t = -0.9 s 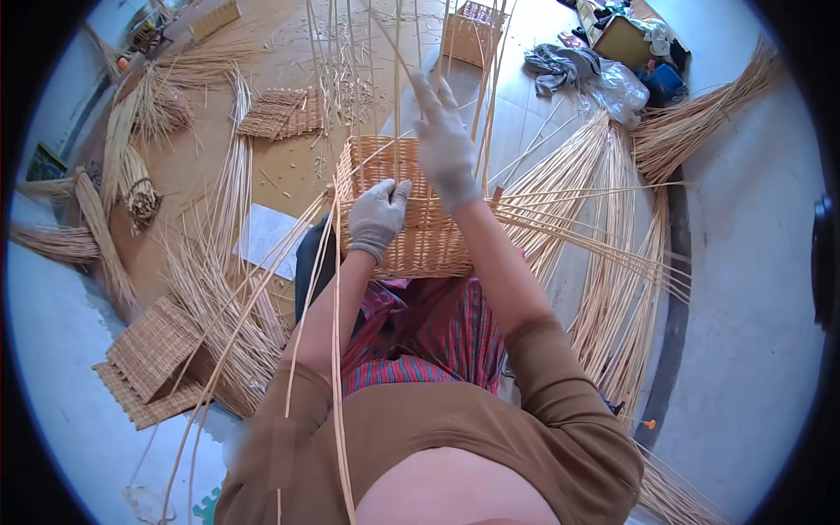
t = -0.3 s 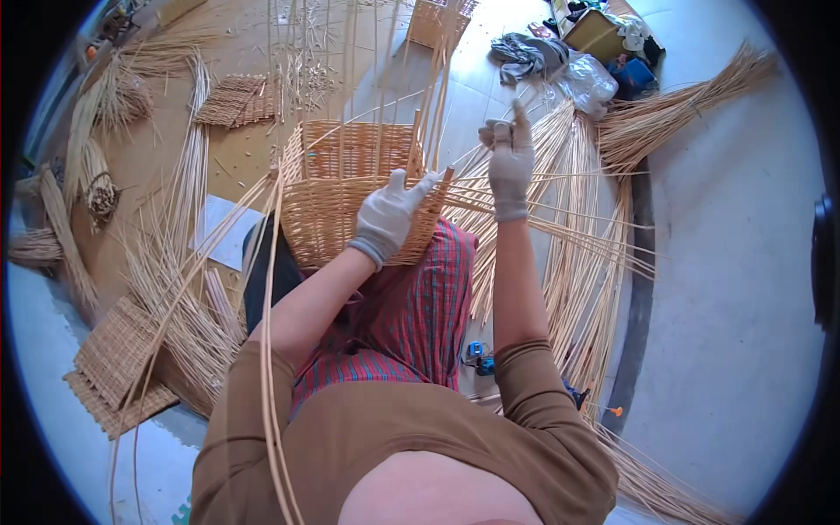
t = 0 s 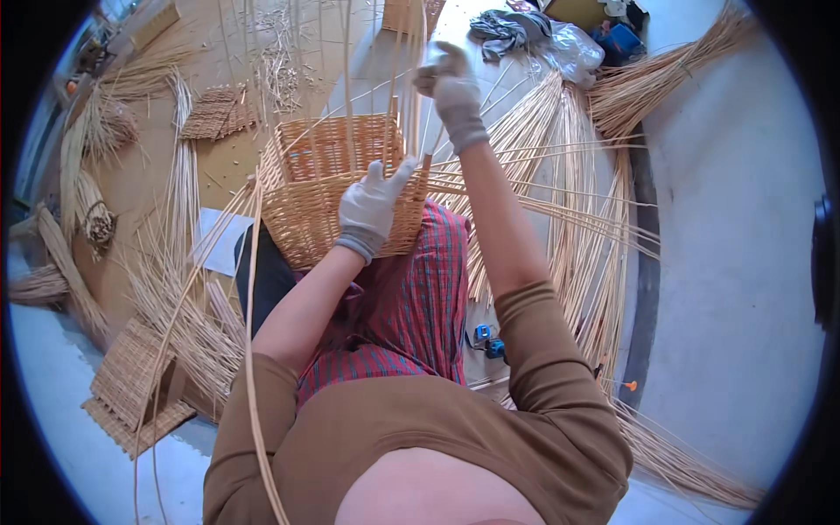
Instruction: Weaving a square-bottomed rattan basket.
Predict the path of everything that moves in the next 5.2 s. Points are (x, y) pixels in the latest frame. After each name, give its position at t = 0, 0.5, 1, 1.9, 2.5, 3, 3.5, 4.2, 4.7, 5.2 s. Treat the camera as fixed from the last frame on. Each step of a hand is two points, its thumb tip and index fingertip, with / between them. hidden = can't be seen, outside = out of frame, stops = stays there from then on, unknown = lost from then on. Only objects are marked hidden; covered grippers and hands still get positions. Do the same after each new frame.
left hand: (380, 189)/(410, 157) (398, 191)/(408, 164) (432, 135)/(441, 115) (255, 211)/(265, 202) (315, 217)/(308, 169) (356, 203)/(373, 160) (294, 197)/(285, 189) (273, 198)/(282, 159) (304, 192)/(294, 177) (283, 185)/(266, 171)
right hand: (449, 68)/(443, 47) (379, 208)/(368, 174) (421, 161)/(435, 155) (280, 289)/(264, 284) (335, 112)/(332, 90) (405, 122)/(406, 99) (369, 223)/(363, 208) (255, 268)/(248, 247) (385, 160)/(384, 158) (398, 172)/(403, 160)

